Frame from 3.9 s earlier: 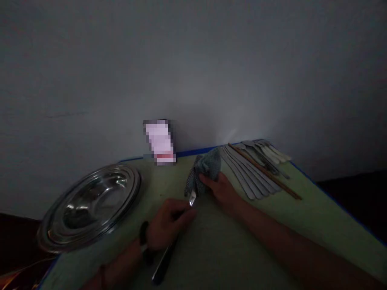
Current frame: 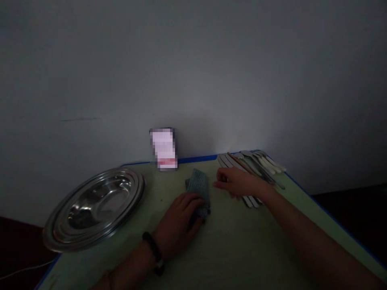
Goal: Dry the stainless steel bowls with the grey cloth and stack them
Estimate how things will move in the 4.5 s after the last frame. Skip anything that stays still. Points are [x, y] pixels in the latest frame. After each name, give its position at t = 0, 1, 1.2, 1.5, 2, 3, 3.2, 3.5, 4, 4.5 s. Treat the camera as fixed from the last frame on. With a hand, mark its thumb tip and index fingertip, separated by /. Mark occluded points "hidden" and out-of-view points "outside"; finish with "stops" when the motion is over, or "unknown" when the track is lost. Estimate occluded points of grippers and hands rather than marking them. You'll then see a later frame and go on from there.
grey cloth: [198, 191] [198, 191] [198, 191] [198, 191] [191, 198] [210, 166] [209, 164] [210, 163] [208, 166] [214, 156]
small stainless steel bowl: [99, 204] [99, 204] [103, 202] [98, 206] [101, 202] [189, 201] [190, 196] [190, 193] [189, 193] [193, 199]
right hand: [214, 185]/[219, 185] [197, 189]/[197, 190] [197, 189]/[197, 191] [198, 190]/[198, 192] [194, 199]/[190, 186] [209, 181]/[201, 178] [206, 179]/[201, 176] [206, 186]/[202, 174] [210, 172]/[210, 167] [218, 152]/[217, 152]

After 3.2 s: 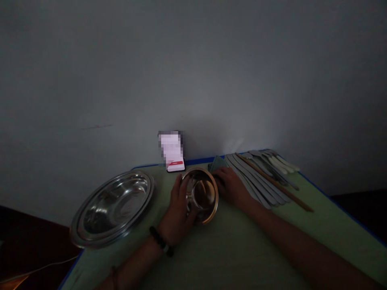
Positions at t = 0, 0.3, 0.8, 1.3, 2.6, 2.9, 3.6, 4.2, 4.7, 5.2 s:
grey cloth: [217, 165] [218, 163] [216, 167] [222, 156] [236, 199] [232, 199] [214, 195] [212, 193] [211, 190] [212, 188]
small stainless steel bowl: [200, 197] [200, 194] [199, 194] [203, 200] [209, 236] [208, 235] [205, 209] [214, 214] [202, 196] [199, 198]
left hand: [194, 203]/[190, 177] [187, 191]/[178, 174] [183, 188]/[183, 188] [188, 191]/[189, 192] [197, 207]/[192, 216] [197, 205]/[193, 214] [193, 190]/[186, 202] [195, 200]/[200, 195] [183, 199]/[187, 202] [192, 208]/[187, 179]
right hand: [215, 180]/[210, 177] [215, 187]/[211, 175] [218, 172]/[218, 168] [226, 152]/[225, 152] [246, 216]/[222, 188] [240, 203]/[221, 193] [211, 198]/[204, 188] [205, 192]/[211, 185] [207, 178]/[211, 179] [212, 181]/[209, 174]

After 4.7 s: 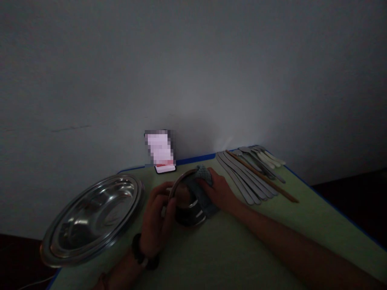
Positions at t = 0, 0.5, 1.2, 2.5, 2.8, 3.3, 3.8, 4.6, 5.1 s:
left hand: [172, 202]/[177, 205] [183, 211]/[175, 181] [178, 198]/[176, 180] [175, 199]/[174, 185] [175, 200]/[172, 176] [176, 202]/[177, 194] [182, 210]/[179, 178] [180, 209]/[181, 183] [187, 216]/[178, 177]
right hand: [198, 178]/[202, 179] [203, 181]/[200, 174] [197, 183]/[198, 174] [199, 181]/[198, 176] [198, 181]/[197, 176] [197, 183]/[196, 176] [199, 181]/[199, 176] [198, 182]/[198, 177] [199, 181]/[200, 167]

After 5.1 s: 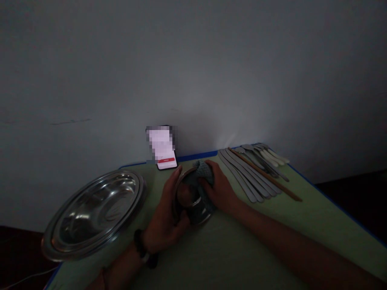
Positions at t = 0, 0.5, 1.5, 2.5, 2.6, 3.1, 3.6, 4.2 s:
left hand: [189, 213]/[181, 173] [189, 214]/[183, 177] [184, 203]/[180, 175] [182, 198]/[175, 176] [177, 196]/[176, 178] [185, 206]/[182, 174] [177, 198]/[177, 173] [176, 194]/[180, 174]

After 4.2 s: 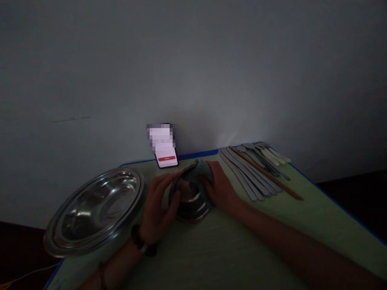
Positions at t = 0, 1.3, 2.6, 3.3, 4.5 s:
left hand: [177, 192]/[180, 172] [185, 198]/[178, 168] stops

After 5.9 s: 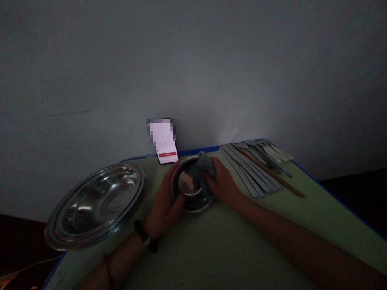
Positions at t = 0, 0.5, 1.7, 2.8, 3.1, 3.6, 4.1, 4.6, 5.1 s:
left hand: [186, 192]/[179, 163] [185, 191]/[179, 162] [184, 182]/[184, 174] [180, 184]/[182, 178] [183, 186]/[178, 169] [191, 190]/[180, 167] [183, 182]/[181, 168] [188, 191]/[181, 168] [188, 192]/[180, 167]
right hand: [204, 171]/[204, 160] [204, 171]/[204, 160] [208, 176]/[205, 167] [202, 174]/[204, 170] [205, 169]/[204, 172] [211, 166]/[208, 161] [205, 172]/[205, 165] [205, 171]/[207, 156] [205, 172]/[207, 157]

